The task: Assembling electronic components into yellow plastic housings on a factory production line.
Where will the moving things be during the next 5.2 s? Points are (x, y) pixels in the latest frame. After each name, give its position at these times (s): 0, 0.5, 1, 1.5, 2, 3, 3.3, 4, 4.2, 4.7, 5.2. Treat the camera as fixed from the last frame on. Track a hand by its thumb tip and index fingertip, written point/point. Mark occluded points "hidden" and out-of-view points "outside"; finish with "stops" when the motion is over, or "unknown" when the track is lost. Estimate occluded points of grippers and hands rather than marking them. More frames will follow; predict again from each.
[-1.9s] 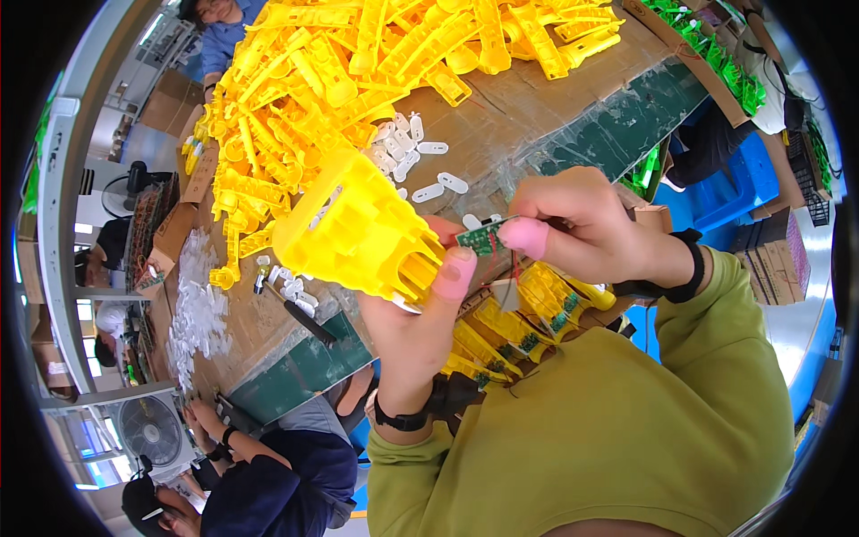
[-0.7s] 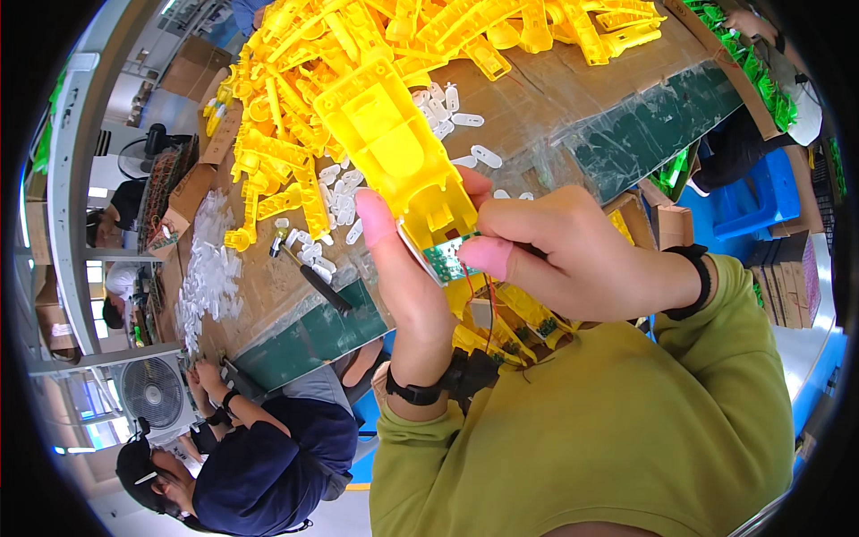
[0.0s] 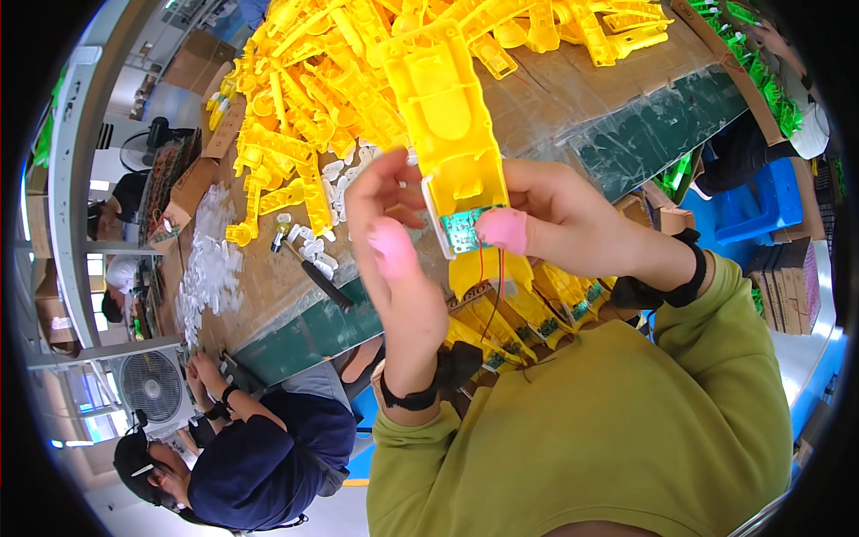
yellow plastic housing: (447, 141) (488, 152) (495, 173) (476, 182) (471, 180) (480, 172) (415, 200) (466, 141) (462, 151) (470, 172) (440, 186)
small green circuit board with wires: (467, 230) (481, 238) (485, 274) (492, 282) (489, 286) (483, 300) (488, 314) (482, 257) (472, 262) (466, 267) (491, 307)
left hand: (368, 219)/(401, 158) (460, 259)/(447, 257) (465, 299)/(447, 277) (476, 309)/(460, 262) (475, 308)/(463, 261) (479, 333)/(447, 280) (467, 314)/(442, 249) (475, 300)/(430, 252) (458, 287)/(435, 272) (446, 290)/(428, 277) (479, 304)/(459, 228)
right hand: (482, 228)/(450, 213) (487, 242)/(453, 220) (492, 285)/(456, 248) (499, 292)/(462, 256) (499, 288)/(467, 263) (495, 317)/(440, 229) (502, 339)/(443, 232) (514, 278)/(461, 161) (507, 269)/(461, 157) (493, 274)/(452, 188) (516, 316)/(448, 197)

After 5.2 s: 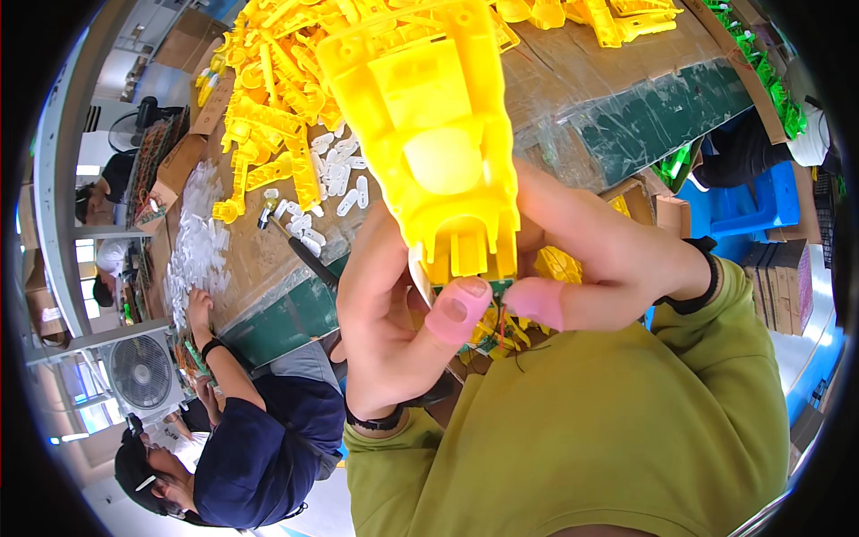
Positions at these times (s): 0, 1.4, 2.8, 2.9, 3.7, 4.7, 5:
yellow plastic housing: (438, 154) (472, 154) (616, 92) (656, 96) (601, 104) (352, 326) (335, 412)
left hand: (478, 287)/(457, 202) (465, 269)/(461, 258) (506, 277)/(505, 238) (503, 286)/(507, 250) (335, 432)/(237, 156) (245, 320)/(298, 292) (312, 352)/(383, 291)
right hand: (518, 301)/(446, 167) (501, 257)/(489, 203) (539, 280)/(498, 129) (552, 267)/(515, 124) (572, 250)/(531, 143) (483, 329)/(409, 265) (494, 350)/(422, 310)

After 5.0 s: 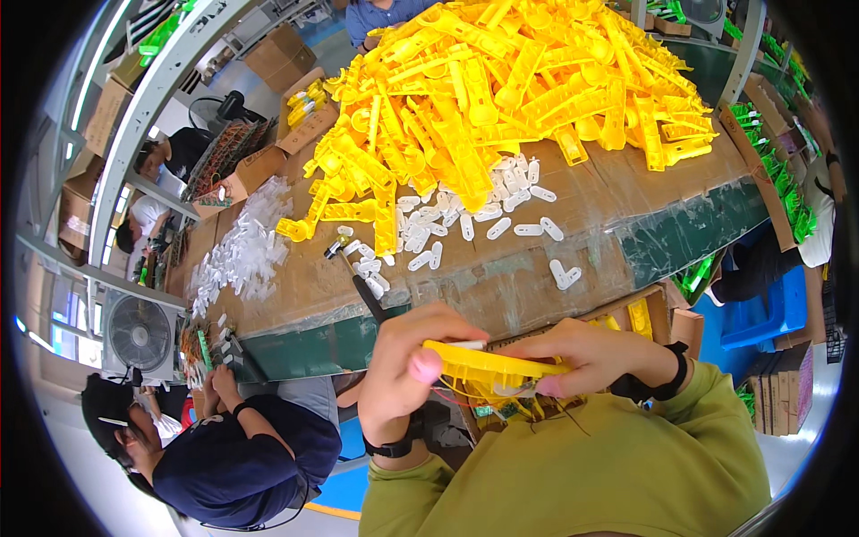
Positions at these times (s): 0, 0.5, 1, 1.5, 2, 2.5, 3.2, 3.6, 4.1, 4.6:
yellow plastic housing: (494, 365) (512, 380) (558, 272) (596, 276) (614, 345) (634, 366) (592, 228) (563, 201) hidden hidden
small green circuit board with wires: hidden hidden (560, 312) (584, 328) hidden hidden hidden hidden hidden hidden
cardboard tray of assembled yellow housings: (550, 376) (550, 376) (550, 376) (550, 376) (550, 376) (558, 375) (526, 264) (524, 290) stops
left hand: (429, 349)/(467, 328) (493, 370)/(483, 361) (547, 314)/(541, 278) (581, 322)/(575, 299) (482, 394)/(466, 395) (448, 399)/(446, 393) (400, 289)/(405, 296) (343, 289)/(355, 293) (366, 357)/(373, 353) (366, 335)/(375, 341)
right hand: (539, 393)/(490, 352) (555, 397)/(513, 369) (568, 322)/(546, 287) (594, 325)/(598, 314) (627, 368)/(631, 353) (671, 335)/(661, 337) (642, 204)/(649, 229) (457, 146)/(472, 157) (249, 186)/(254, 179) (232, 203)/(214, 190)

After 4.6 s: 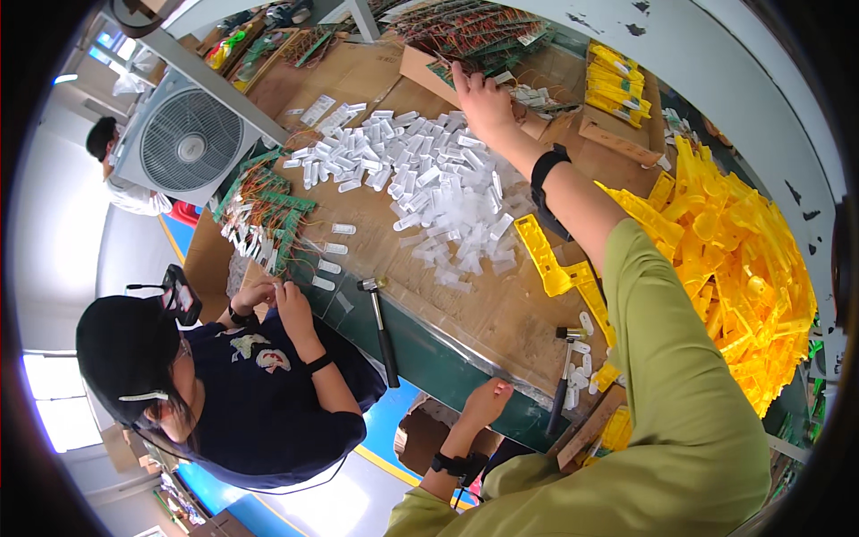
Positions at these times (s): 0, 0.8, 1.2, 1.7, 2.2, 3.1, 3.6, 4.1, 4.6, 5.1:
bunch of circuit board strips with wired white parts: hidden (510, 109) (529, 99) (526, 98) (543, 95) (546, 58) (575, 64) (600, 80) (620, 119) (648, 143)
left hand: (512, 386)/(507, 386) (507, 374)/(508, 390) (507, 370)/(507, 389) (502, 373)/(503, 391) (504, 372)/(507, 391) (503, 371)/(506, 388) (502, 317)/(502, 302) (542, 170)/(526, 161) (556, 91)/(541, 84) (560, 64)/(554, 64)
right hand: (473, 101)/(467, 64) (547, 113)/(541, 94) (561, 97)/(557, 86) (555, 114)/(550, 98) (567, 116)/(561, 101) (552, 58)/(552, 48) (562, 56)/(560, 51) (594, 62)/(588, 61) (651, 75)/(638, 75) (704, 110)/(686, 108)

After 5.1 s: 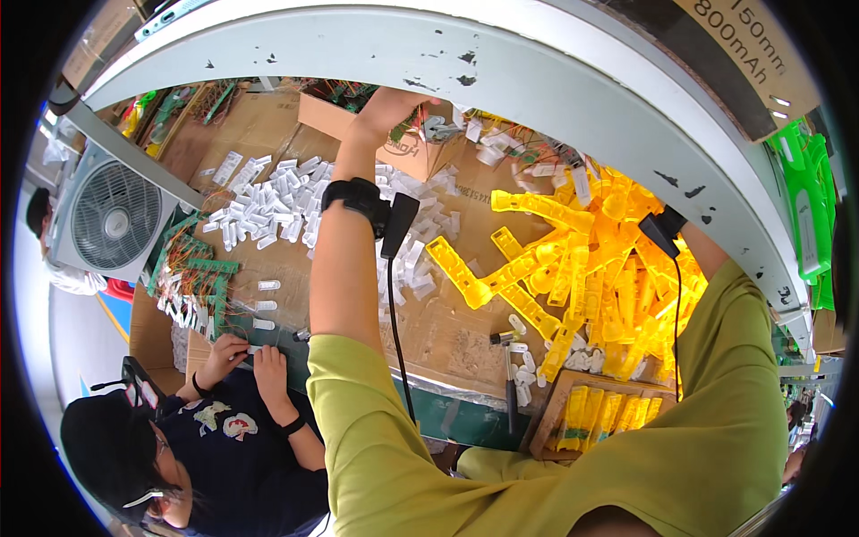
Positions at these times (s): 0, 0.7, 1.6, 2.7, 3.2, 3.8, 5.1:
cardboard tray of assembled yellow housings: (597, 416) (597, 416) (597, 416) (597, 416) (597, 416) (597, 416) (586, 484)
bunch of circuit board strips with wired white parts: (537, 145) (620, 198) (717, 301) (778, 400) (740, 416) (703, 436) (641, 468)
single circuit board strip: (407, 125) (412, 113) (532, 346) (687, 431) (705, 432) hidden hidden
left hand: (438, 89)/(433, 89) (423, 75)/(432, 91) (529, 332)/(530, 325) (687, 438)/(694, 414) (698, 422)/(713, 416) (681, 421)/(705, 398) (487, 477)/(484, 467)
right hand: (592, 99)/(574, 101) (653, 155)/(629, 156) (743, 310)/(707, 303) (779, 411)/(773, 405) (736, 425)/(732, 415) (704, 452)/(694, 436) (629, 484)/(642, 465)

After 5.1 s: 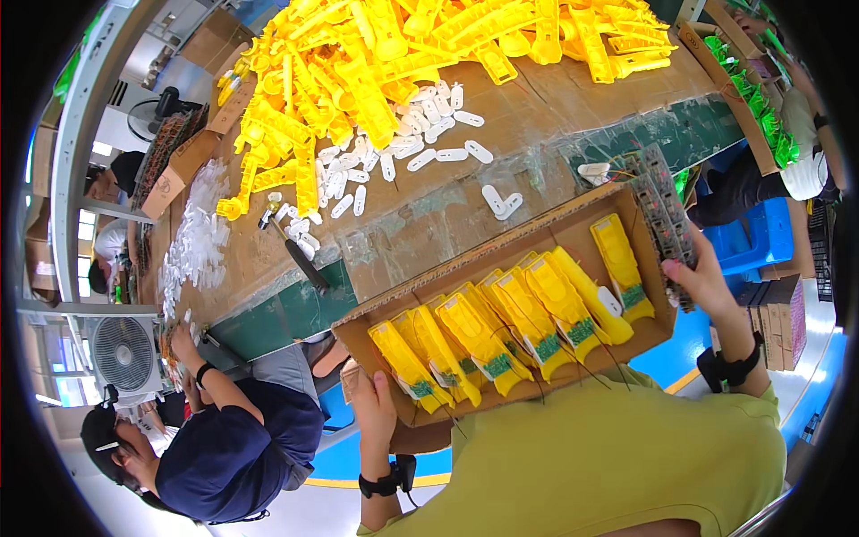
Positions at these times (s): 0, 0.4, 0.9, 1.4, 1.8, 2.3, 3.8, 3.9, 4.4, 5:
yellow plastic housing: (592, 295) (584, 314) (576, 300) stops
bunch of circuit board strips with wired white parts: (664, 222) (646, 260) (644, 234) (710, 135) (543, 111) (506, 109) (510, 117) (511, 118) (507, 99) (513, 114)
left hand: (376, 373)/(375, 362) (394, 379)/(389, 368) (382, 364)/(379, 366) (504, 235)/(500, 193) (515, 154)/(485, 122) (505, 154)/(489, 105) (476, 126)/(475, 117) (476, 124)/(475, 116) (488, 110)/(477, 110) (472, 104)/(465, 87)
right hand: (666, 264)/(665, 216) (640, 289)/(648, 254) (642, 268)/(644, 240) (722, 182)/(697, 145) (540, 127)/(530, 122) (543, 135)/(524, 127) (532, 135)/(525, 125) (532, 134)/(525, 125) (526, 118)/(525, 109) (517, 118)/(516, 120)

